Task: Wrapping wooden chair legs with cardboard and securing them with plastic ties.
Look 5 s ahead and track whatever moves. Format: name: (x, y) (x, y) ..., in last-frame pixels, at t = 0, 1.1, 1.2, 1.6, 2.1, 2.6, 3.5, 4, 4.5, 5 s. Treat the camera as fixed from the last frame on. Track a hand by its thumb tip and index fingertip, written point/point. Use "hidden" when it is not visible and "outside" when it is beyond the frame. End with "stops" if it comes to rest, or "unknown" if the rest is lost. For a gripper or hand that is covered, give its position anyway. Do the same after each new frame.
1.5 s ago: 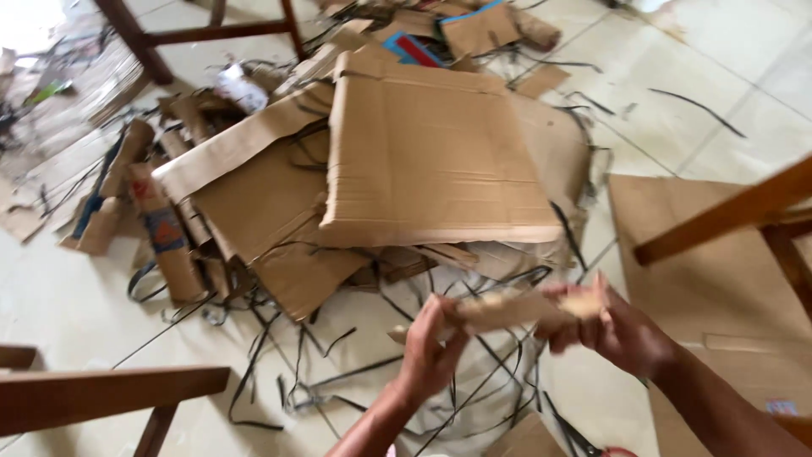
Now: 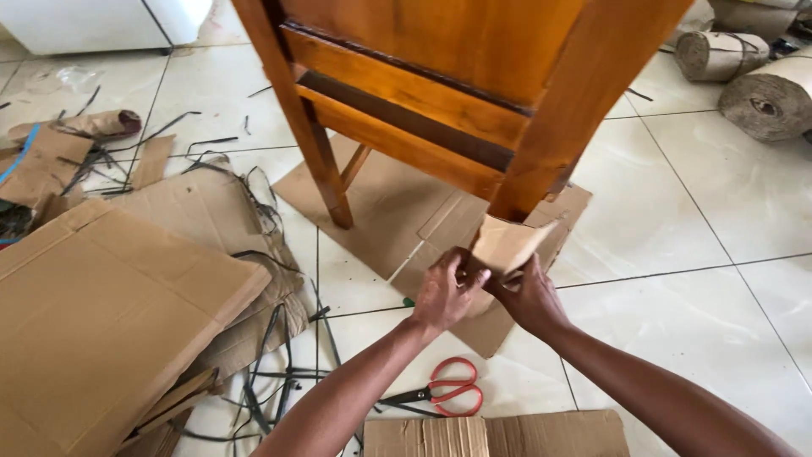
folded cardboard strip: (502, 254) (480, 238) (479, 238) (480, 237) (475, 238) (476, 242) (477, 238) (485, 240) stops
left hand: (483, 270)/(473, 262) (520, 245)/(503, 230) (520, 246)/(505, 231) (524, 256)/(497, 229) (504, 236)/(496, 223) (480, 236)/(473, 241) (499, 227)/(474, 212) (519, 255)/(474, 211) (484, 254)/(462, 233) (462, 290)/(443, 253)
right hand: (484, 281)/(514, 269) (474, 258)/(478, 243) (465, 263)/(483, 261) (475, 262)/(479, 249) (464, 278)/(485, 250) (465, 276)/(483, 280) (467, 267)/(485, 259) (480, 269)/(500, 238) (475, 268)/(500, 252) (477, 279)/(500, 260)

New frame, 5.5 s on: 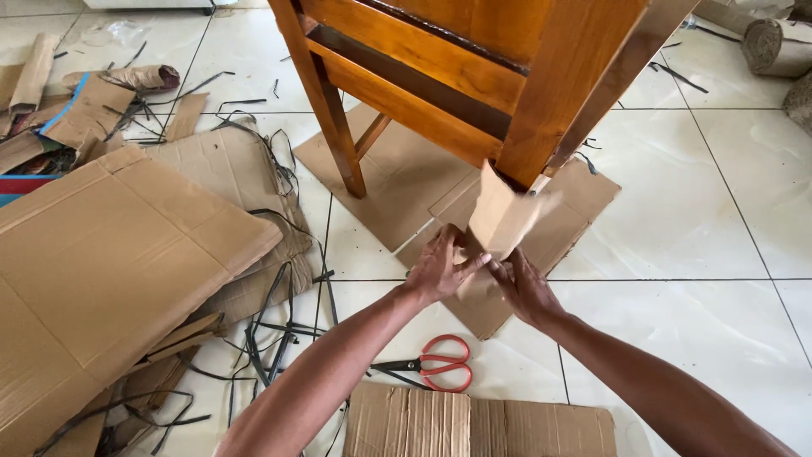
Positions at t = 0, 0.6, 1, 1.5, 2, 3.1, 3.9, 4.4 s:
folded cardboard strip: (501, 226) (496, 241) (519, 239) (519, 239) (519, 239) (519, 239) (497, 235) (491, 201)
black plastic tie: hidden hidden hidden (348, 376) (336, 383) (385, 377) (491, 318) (501, 290)
left hand: (489, 257)/(469, 244) (479, 275)/(463, 261) (374, 327)/(372, 331) (337, 426)/(344, 424) (301, 398)/(308, 395) (407, 331)/(413, 348) (467, 275)/(455, 249) (515, 217)/(477, 187)
right hand: (488, 269)/(496, 260) (504, 277)/(519, 262) (449, 382)/(458, 390) (361, 386)/(364, 387) (359, 354)/(356, 352) (400, 302)/(394, 309) (491, 261)/(526, 229) (494, 241)/(507, 191)

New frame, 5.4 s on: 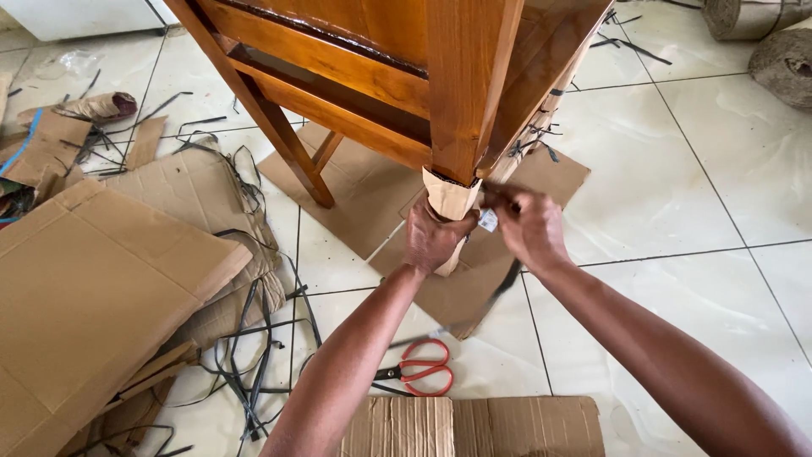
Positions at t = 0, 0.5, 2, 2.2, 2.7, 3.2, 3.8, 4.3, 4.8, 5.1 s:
black plastic tie: (507, 279) (478, 279) (450, 216) (453, 218) (458, 220) (463, 219) (461, 220) (450, 218) (457, 225) (456, 224)
left hand: (484, 209)/(460, 198) (469, 209)/(452, 202) (406, 210)/(421, 218) (426, 218)/(438, 223) (454, 224)/(458, 238) (462, 224)/(465, 239) (468, 232)/(468, 240) (456, 245)/(461, 239) (446, 228)/(450, 221) (453, 233)/(456, 231)
right hand: (489, 206)/(488, 200) (441, 210)/(445, 203) (442, 215)/(477, 192) (462, 219)/(486, 190) (473, 223)/(473, 195) (477, 234)/(469, 223) (478, 234)/(470, 230) (456, 224)/(457, 227) (468, 235)/(472, 239) (466, 238)/(473, 243)

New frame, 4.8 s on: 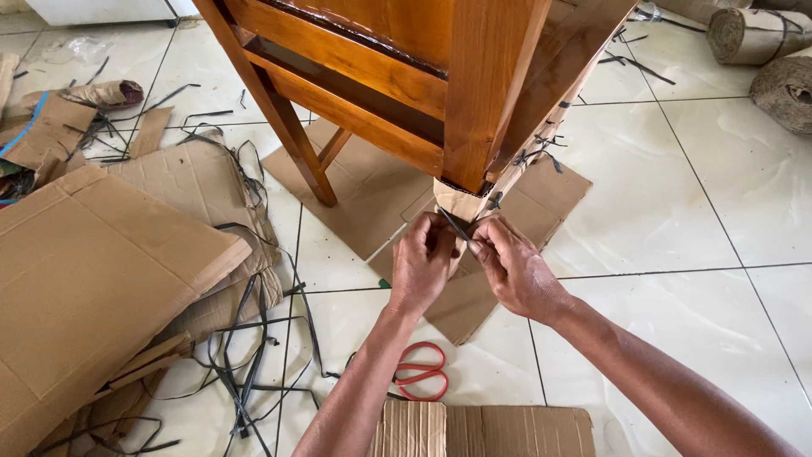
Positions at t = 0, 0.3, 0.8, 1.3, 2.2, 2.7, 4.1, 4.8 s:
left hand: (451, 235)/(455, 228) (458, 240)/(461, 238) (454, 230)/(457, 241) (457, 230)/(459, 241) (463, 241)/(464, 248) (464, 242)/(469, 248) (422, 179)/(432, 223) (436, 215)/(453, 242)
right hand: (472, 243)/(476, 247) (471, 245)/(477, 250) (468, 258)/(470, 258) (470, 246)/(478, 245) (461, 233)/(461, 240) (461, 227)/(463, 241) (483, 205)/(485, 230) (486, 200)/(480, 221)

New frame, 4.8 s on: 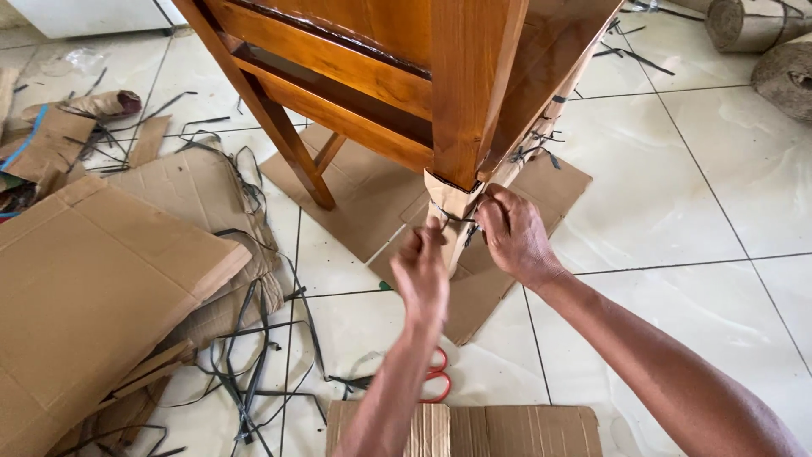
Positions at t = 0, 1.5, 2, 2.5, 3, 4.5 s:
left hand: (431, 216)/(450, 244) (461, 230)/(471, 239) (454, 245)/(459, 241) (448, 229)/(453, 220) (451, 228)/(452, 224) (445, 226)/(447, 219)
right hand: (483, 199)/(477, 221) (472, 237)/(465, 231) (473, 232)/(462, 229) (467, 228)/(461, 225) (471, 223)/(461, 222) (470, 226)/(470, 225)

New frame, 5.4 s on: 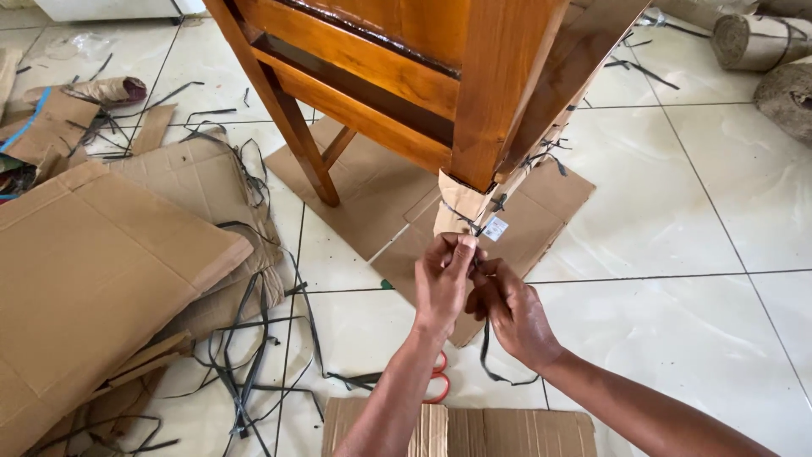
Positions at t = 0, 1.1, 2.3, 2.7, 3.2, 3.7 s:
black plastic tie: (475, 241) (470, 238) (470, 239) (467, 238) (467, 236) (467, 225)
red-handled scissors: (435, 380) (422, 389) (500, 304) (494, 290) (496, 292) (481, 333)
left hand: (468, 237)/(474, 248) (458, 261)/(455, 259) (448, 255)/(452, 253) (446, 255)/(452, 253) (444, 258)/(449, 254) (419, 257)/(424, 262)
right hand: (478, 279)/(469, 285) (454, 392)/(443, 375) (496, 321)/(488, 308) (489, 301)/(487, 296) (494, 303)/(488, 297) (494, 353)/(492, 340)

